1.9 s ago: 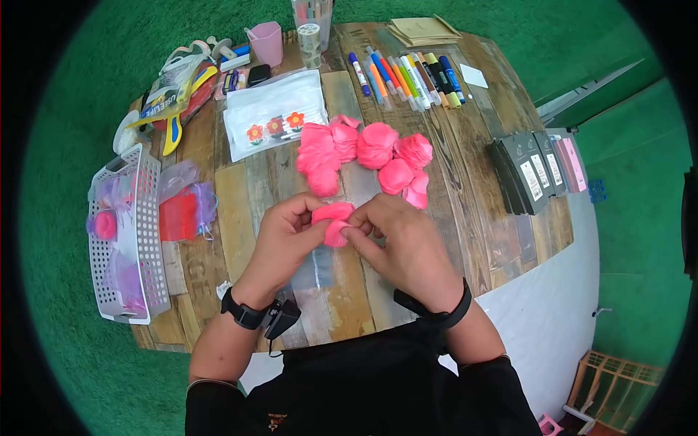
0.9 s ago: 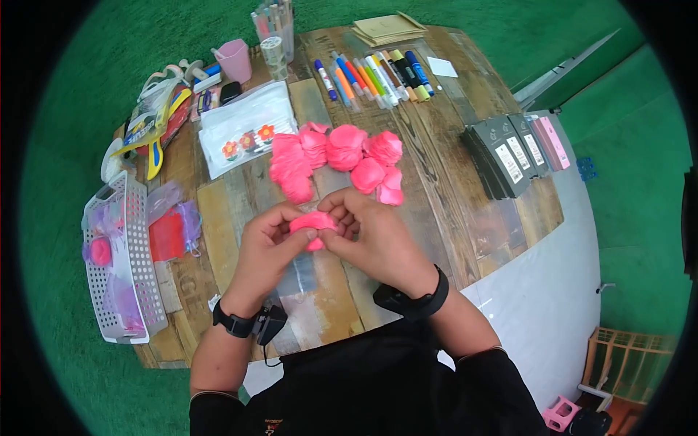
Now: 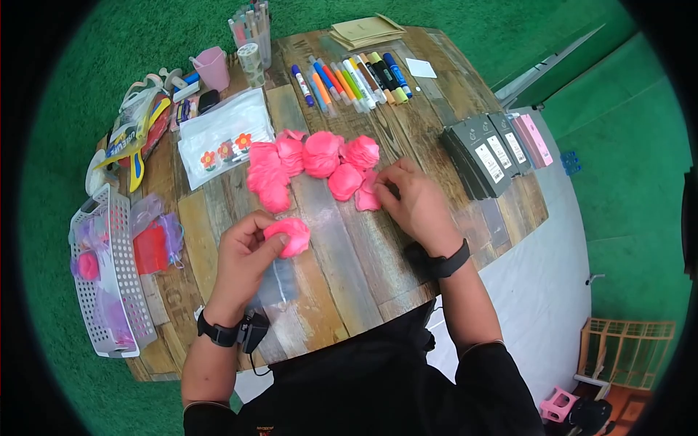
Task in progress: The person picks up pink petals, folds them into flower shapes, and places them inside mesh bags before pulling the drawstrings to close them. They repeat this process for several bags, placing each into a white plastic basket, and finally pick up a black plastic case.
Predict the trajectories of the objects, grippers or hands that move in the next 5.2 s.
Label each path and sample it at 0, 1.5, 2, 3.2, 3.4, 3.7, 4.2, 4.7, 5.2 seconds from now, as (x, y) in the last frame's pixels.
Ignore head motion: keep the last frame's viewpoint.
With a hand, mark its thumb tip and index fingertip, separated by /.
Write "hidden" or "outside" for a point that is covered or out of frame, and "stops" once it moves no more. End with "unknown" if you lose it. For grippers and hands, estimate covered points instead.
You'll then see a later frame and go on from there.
bunch of pink petals: (288, 237) (281, 242) (285, 239) (289, 236) (289, 237) (290, 237) (287, 236) (278, 222) (263, 217)
single pink petal: (366, 202) (366, 202) (366, 202) (367, 199) (366, 201) (370, 219) (364, 225) (302, 253) (269, 234)
left hand: (286, 237)/(283, 234) (282, 240)/(284, 236) (284, 236)/(290, 233) (281, 239)/(282, 231) (282, 241)/(283, 229) (283, 242)/(283, 230) (280, 238)/(280, 230) (274, 226)/(274, 220) (259, 226)/(255, 210)
right hand: (378, 190)/(383, 183) (314, 254)/(297, 239) (319, 254)/(303, 238) (374, 197)/(376, 183) (373, 200)/(376, 191) (383, 213)/(390, 201) (370, 219)/(364, 213) (304, 249)/(303, 239) (276, 224)/(275, 214)

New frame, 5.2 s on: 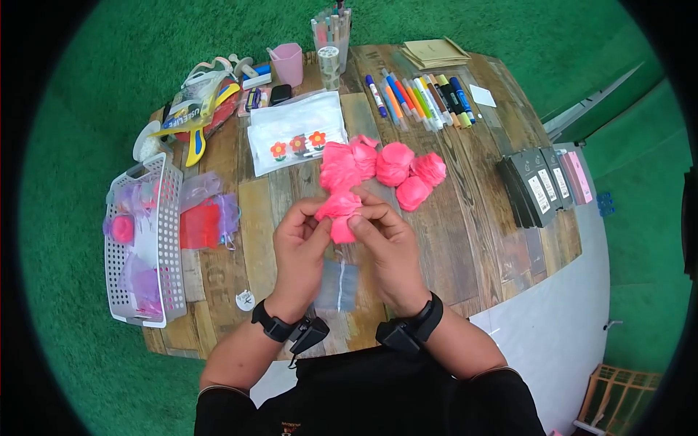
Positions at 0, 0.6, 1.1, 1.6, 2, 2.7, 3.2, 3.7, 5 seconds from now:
bunch of pink petals: (339, 213) (344, 212) (337, 213) (342, 218) (345, 219) (353, 224) (357, 226) (363, 222) (354, 234)
small stack of pink petals: (413, 193) (413, 193) (413, 193) (411, 193) (408, 199) (410, 214) (365, 222) hidden hidden
left hand: (332, 220)/(332, 204) (353, 230)/(345, 208) (330, 217)/(330, 209) (337, 221)/(337, 213) (339, 222)/(340, 213) (350, 227)/(350, 218) (352, 226)/(352, 218) (356, 231)/(356, 219) (355, 230)/(356, 227)
right hand: (353, 221)/(353, 211) (354, 215)/(356, 207) (408, 209)/(417, 196) (419, 199)/(434, 194) (416, 204)/(428, 203) (411, 219)/(411, 212) (365, 234)/(373, 222) (368, 229)/(377, 217) (376, 250)/(373, 237)

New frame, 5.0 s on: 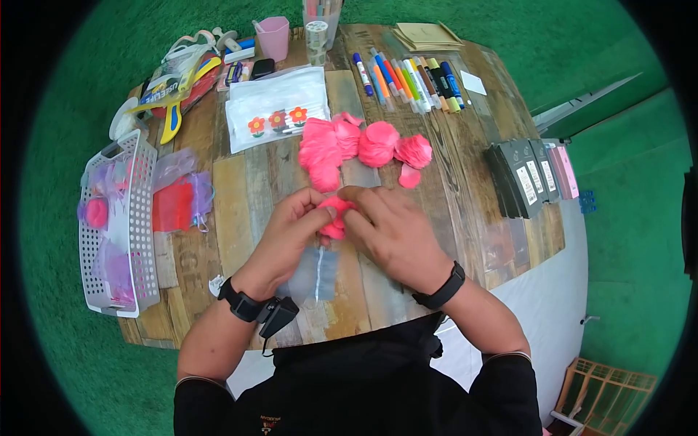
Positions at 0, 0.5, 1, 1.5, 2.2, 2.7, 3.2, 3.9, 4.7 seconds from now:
right hand: (357, 234)/(355, 220) (354, 237)/(360, 219) (351, 232)/(359, 205) (349, 218)/(350, 192) (351, 219)/(354, 195) (351, 221)/(353, 196) (377, 212)/(380, 188) (407, 186)/(405, 179) (351, 225)/(359, 211)

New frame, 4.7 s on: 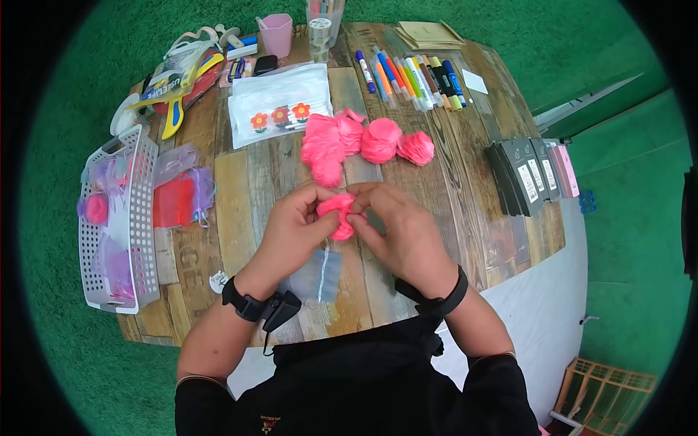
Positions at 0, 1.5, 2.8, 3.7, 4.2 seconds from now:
bunch of pink petals: (337, 214) (344, 197) (369, 195) (343, 249) (353, 228)
blue-grey mesh drawstring bag: (315, 275) (315, 275) (323, 267) (320, 225) (319, 200)
left hand: (335, 217)/(342, 202) (335, 207)/(335, 189) (337, 288)/(315, 279) (325, 253)/(326, 253) (333, 235)/(329, 236)
right hand: (355, 220)/(362, 206) (353, 205)/(350, 187) (376, 198)/(372, 183) (354, 252)/(347, 238) (365, 236)/(366, 220)

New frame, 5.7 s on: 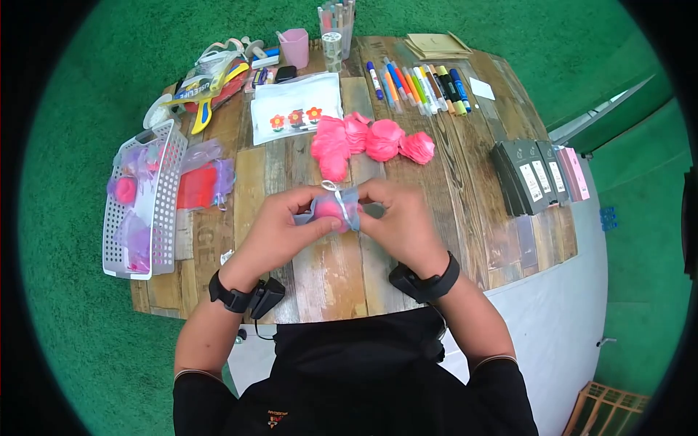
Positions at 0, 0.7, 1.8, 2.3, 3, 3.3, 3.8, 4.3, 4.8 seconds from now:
bunch of pink petals: (332, 214) (331, 222) (330, 194) (323, 192) (320, 191) (313, 187) (312, 190) (314, 193) (314, 213)
blue-grey mesh drawstring bag: (330, 210) (339, 213) (329, 191) (325, 190) (319, 184) (314, 179) (314, 182) (316, 185) (309, 206)
left hand: (336, 226)/(334, 204) (338, 201)/(333, 198) (337, 200)/(336, 184) (335, 194)/(334, 185) (330, 190)/(327, 173) (325, 188)/(318, 168) (325, 193)/(318, 169) (313, 189)/(321, 172) (308, 179)/(316, 182)
right hand: (354, 210)/(354, 196) (343, 218)/(344, 205) (339, 200)/(349, 196) (342, 198)/(348, 193) (347, 185)/(348, 173) (338, 193)/(343, 176) (340, 194)/(338, 184) (347, 190)/(349, 182) (336, 205)/(335, 188)

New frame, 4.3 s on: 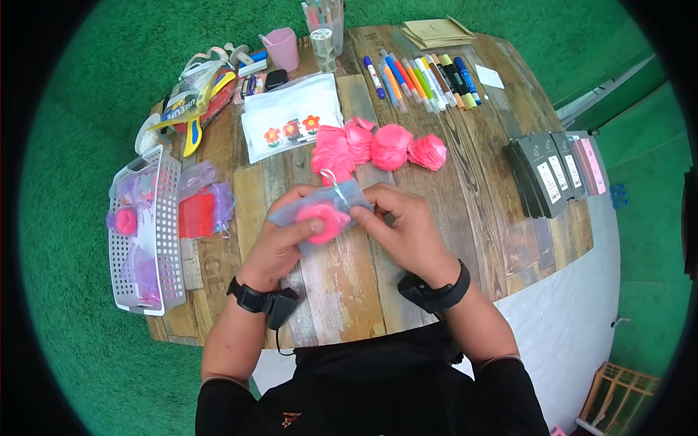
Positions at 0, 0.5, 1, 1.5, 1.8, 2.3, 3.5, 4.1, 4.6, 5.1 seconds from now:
bunch of pink petals: (320, 221) (322, 244) (314, 236) (310, 222) (304, 226) (344, 240) (335, 226) (334, 229) (344, 224) (346, 248)
blue-grey mesh drawstring bag: (321, 213) (316, 237) (313, 225) (307, 214) (300, 217) (344, 232) (334, 218) (332, 222) (344, 222) (337, 239)
left hand: (317, 220)/(325, 195) (311, 208)/(320, 207) (293, 191)/(307, 192) (263, 179)/(280, 181) (253, 182)/(273, 185) (321, 225)/(323, 199) (293, 213)/(295, 207) (290, 215)/(289, 209) (315, 226)/(315, 169) (333, 263)/(345, 190)
right hand: (355, 215)/(356, 204) (344, 236)/(342, 217) (353, 233)/(358, 211) (365, 234)/(366, 226) (370, 230)/(373, 220) (368, 212)/(366, 206) (380, 207)/(383, 204) (380, 212)/(382, 205) (360, 214)/(356, 204) (343, 239)/(334, 231)

